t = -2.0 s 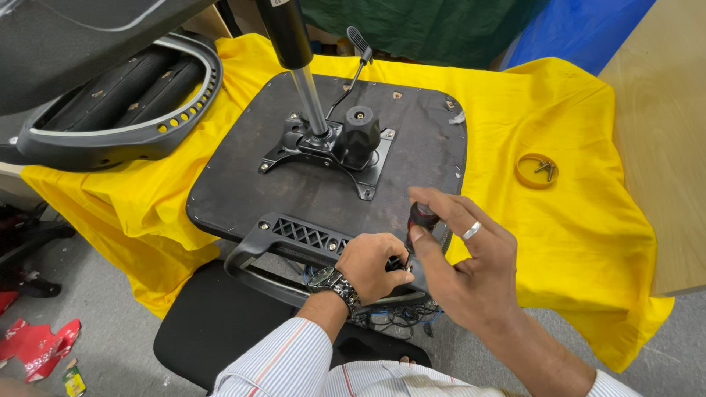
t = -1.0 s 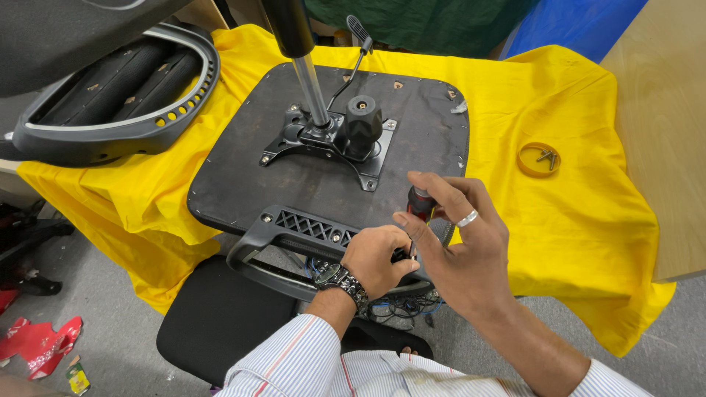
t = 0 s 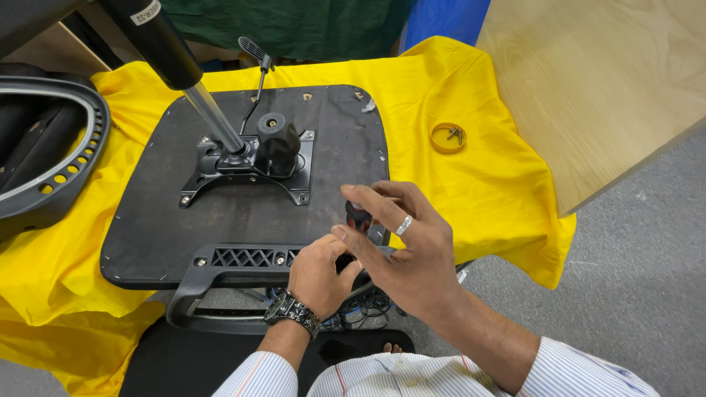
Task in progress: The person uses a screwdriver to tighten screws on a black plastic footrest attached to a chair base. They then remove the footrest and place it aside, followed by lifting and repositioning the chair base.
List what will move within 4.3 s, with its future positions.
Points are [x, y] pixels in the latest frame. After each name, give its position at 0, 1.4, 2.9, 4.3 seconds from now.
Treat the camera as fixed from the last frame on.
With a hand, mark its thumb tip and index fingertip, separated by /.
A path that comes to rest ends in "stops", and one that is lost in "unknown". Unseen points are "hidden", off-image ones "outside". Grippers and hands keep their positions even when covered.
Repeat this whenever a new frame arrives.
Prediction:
red and black screwdriver: [357, 221] [342, 229] [341, 213] [524, 270]
left hand: [362, 264]/[355, 253] [356, 264]/[348, 251] [359, 262]/[354, 249] [431, 176]/[425, 178]
right hand: [341, 234]/[352, 189] [329, 242]/[329, 199] [334, 228]/[329, 182] [505, 219]/[506, 202]

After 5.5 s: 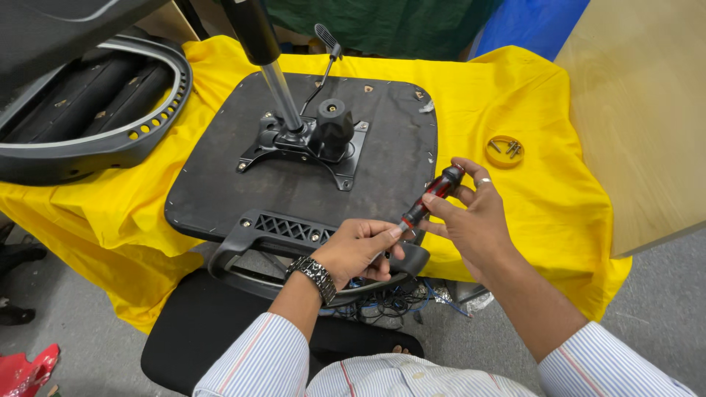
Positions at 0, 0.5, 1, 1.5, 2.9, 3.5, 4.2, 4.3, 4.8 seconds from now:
red and black screwdriver: [420, 210] [321, 178] [309, 178] [298, 186] [295, 198] [291, 200] [299, 198] [293, 206] [297, 197]
left hand: [398, 232]/[407, 241] [329, 220]/[325, 214] [312, 220]/[313, 216] [307, 233]/[309, 225] [308, 239]/[310, 233] [316, 237]/[310, 238] [313, 239]/[312, 231] [314, 241]/[313, 234] [307, 237]/[304, 227]
right hand: [428, 197]/[451, 163] [305, 196]/[308, 135] [288, 192]/[292, 136] [264, 189]/[265, 154] [264, 198]/[266, 166] [258, 203]/[259, 170] [263, 200]/[263, 168] [256, 211]/[255, 179] [266, 197]/[269, 167]

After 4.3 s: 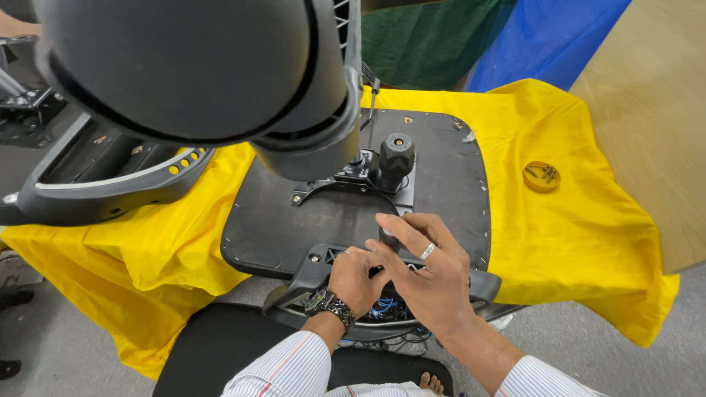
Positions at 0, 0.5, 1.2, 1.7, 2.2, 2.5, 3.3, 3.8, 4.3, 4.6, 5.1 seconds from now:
red and black screwdriver: [388, 238] [397, 229] [393, 233] [393, 238] [409, 232] [403, 233] [397, 226] [387, 222] [407, 229] [401, 228] [391, 227]
left hand: [391, 271]/[389, 264] [393, 269]/[385, 258] [394, 256]/[390, 251] [398, 254]/[393, 246] [407, 253]/[403, 237] [408, 250]/[397, 236] [399, 249]/[394, 234] [399, 251]/[391, 247] [381, 291]/[381, 251] [368, 296]/[365, 252] [349, 274]/[369, 226]
right hand: [377, 247]/[384, 215] [385, 232]/[391, 202] [385, 235]/[391, 207] [380, 242]/[389, 212] [395, 237]/[407, 202] [396, 242]/[400, 206] [386, 234]/[392, 196] [380, 236]/[376, 202] [406, 236]/[409, 215] [395, 245]/[404, 226] [387, 244]/[406, 217]

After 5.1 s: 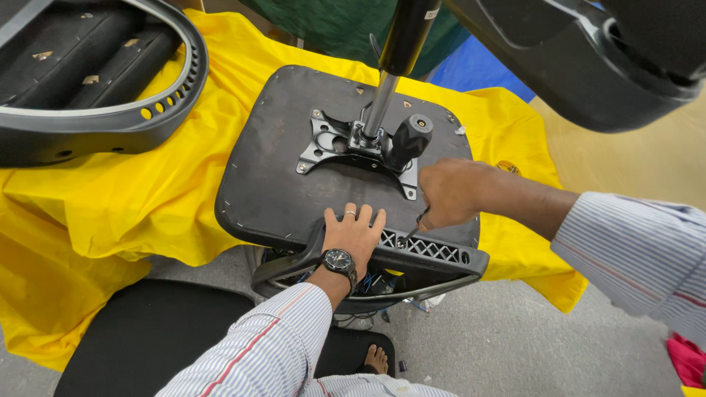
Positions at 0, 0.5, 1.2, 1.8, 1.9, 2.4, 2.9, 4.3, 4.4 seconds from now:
red and black screwdriver: [425, 214] [425, 223] [418, 223] [420, 219] [425, 220] [435, 220] [434, 214] [447, 214] [444, 214]
left hand: [355, 258]/[381, 212] [359, 255]/[377, 214] [362, 260]/[383, 212] [424, 239]/[423, 237] [427, 240]/[419, 242] [425, 237]/[416, 242] [418, 242]/[409, 245] [414, 257]/[412, 250] [413, 258]/[410, 251]
right hand: [422, 230]/[439, 207] [433, 237]/[433, 219] [416, 220]/[438, 206] [409, 215]/[434, 211] [402, 207]/[421, 203] [428, 222]/[463, 212] [421, 228]/[431, 203] [442, 207]/[465, 176] [439, 211]/[459, 178]

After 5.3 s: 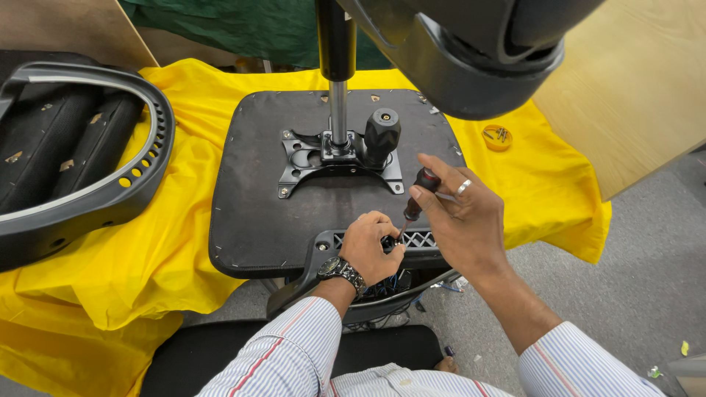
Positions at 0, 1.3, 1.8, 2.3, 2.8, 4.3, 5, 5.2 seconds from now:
red and black screwdriver: [417, 200] [424, 198] [423, 194] [424, 194] [431, 194] [428, 190] [432, 197] [435, 197]
right hand: [416, 193]/[422, 159] [420, 205]/[418, 163] [417, 194]/[415, 156] [422, 196]/[415, 157] [426, 193]/[427, 157] [424, 189]/[432, 147] [427, 196]/[440, 159] [424, 201]/[442, 165]

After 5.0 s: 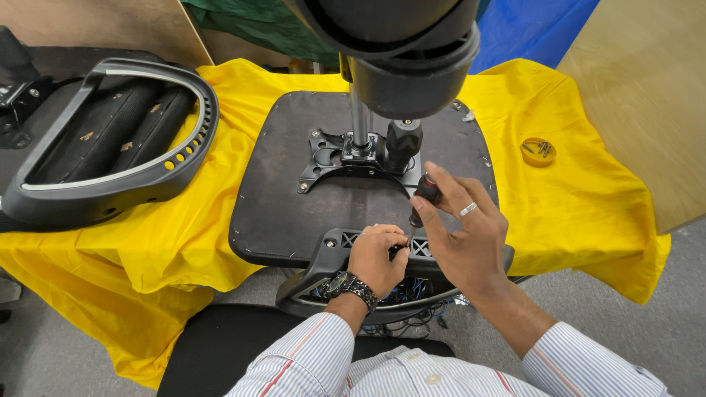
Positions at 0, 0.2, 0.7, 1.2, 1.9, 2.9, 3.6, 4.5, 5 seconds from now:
right hand: [417, 202]/[430, 166] [414, 207]/[431, 172] [419, 197]/[427, 162] [413, 200]/[427, 166] [412, 192]/[421, 158] [404, 196]/[416, 158] [414, 189]/[426, 155] [424, 194]/[431, 158] [415, 193]/[423, 160]

